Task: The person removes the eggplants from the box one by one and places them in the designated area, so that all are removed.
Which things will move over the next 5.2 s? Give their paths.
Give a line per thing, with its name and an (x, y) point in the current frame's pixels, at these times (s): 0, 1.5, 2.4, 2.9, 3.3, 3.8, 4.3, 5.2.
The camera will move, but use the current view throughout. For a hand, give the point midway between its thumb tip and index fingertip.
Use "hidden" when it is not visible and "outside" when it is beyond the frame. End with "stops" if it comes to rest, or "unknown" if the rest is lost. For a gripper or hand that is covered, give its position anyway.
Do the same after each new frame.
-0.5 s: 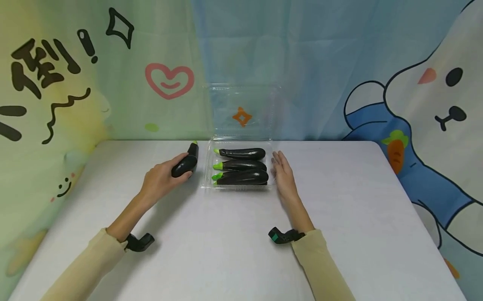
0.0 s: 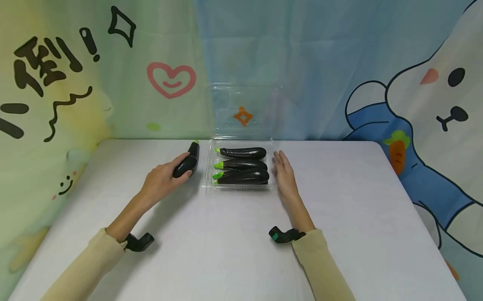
dark purple eggplant with green stem: (182, 169) (175, 170) (171, 168) (163, 162) (161, 160) stops
left hand: (197, 162) (189, 157) (185, 158) (179, 154) (174, 155) (167, 157) (164, 159) (164, 160)

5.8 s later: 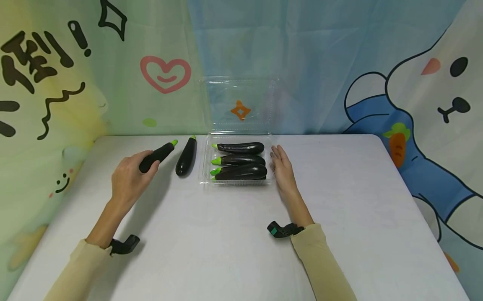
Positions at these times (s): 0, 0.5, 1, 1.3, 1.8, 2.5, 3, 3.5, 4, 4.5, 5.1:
left hand: (164, 158) (164, 158) (164, 157) (165, 156) (165, 159) (163, 157) (163, 154) (168, 153) (174, 148) stops

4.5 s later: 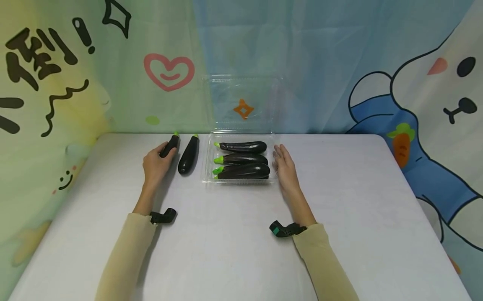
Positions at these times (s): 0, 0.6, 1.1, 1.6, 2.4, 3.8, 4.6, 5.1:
dark purple eggplant with green stem: (244, 170) (244, 170) (244, 170) (244, 170) (243, 170) (243, 164) (223, 154) (196, 165)
left hand: (179, 145) (178, 146) (178, 142) (248, 162) (268, 168) (260, 162) (241, 152) (213, 158)

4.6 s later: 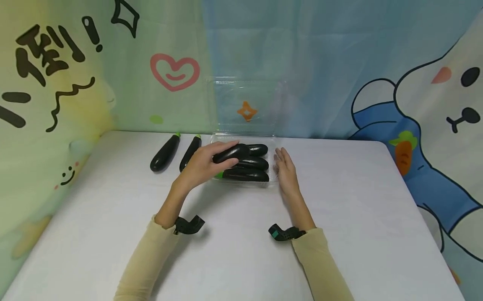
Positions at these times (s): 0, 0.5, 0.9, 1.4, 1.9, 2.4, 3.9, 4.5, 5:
dark purple eggplant with green stem: (225, 156) (198, 165) (165, 157) (149, 153) (142, 154) (138, 155) (134, 153) stops
left hand: (243, 153) (215, 159) (182, 150) (165, 146) (159, 149) (154, 150) (150, 147) (153, 149) (147, 146)

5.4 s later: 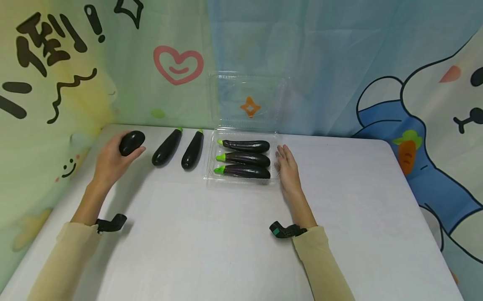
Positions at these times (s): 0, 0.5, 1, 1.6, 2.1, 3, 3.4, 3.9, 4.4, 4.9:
dark purple eggplant with green stem: (129, 146) (126, 144) (126, 144) (120, 142) (123, 143) (127, 144) stops
left hand: (147, 141) (144, 138) (143, 140) (137, 140) (131, 142) (134, 146) (134, 147) (134, 149) (139, 146) (139, 146)

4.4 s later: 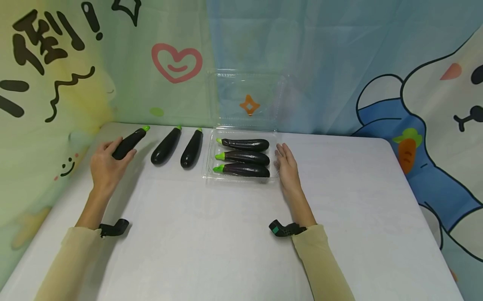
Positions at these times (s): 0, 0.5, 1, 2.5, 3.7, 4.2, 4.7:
dark purple eggplant with green stem: (129, 144) (129, 143) (130, 143) (139, 140) (140, 140) stops
left hand: (138, 145) (138, 145) (138, 143) (148, 142) (151, 140) stops

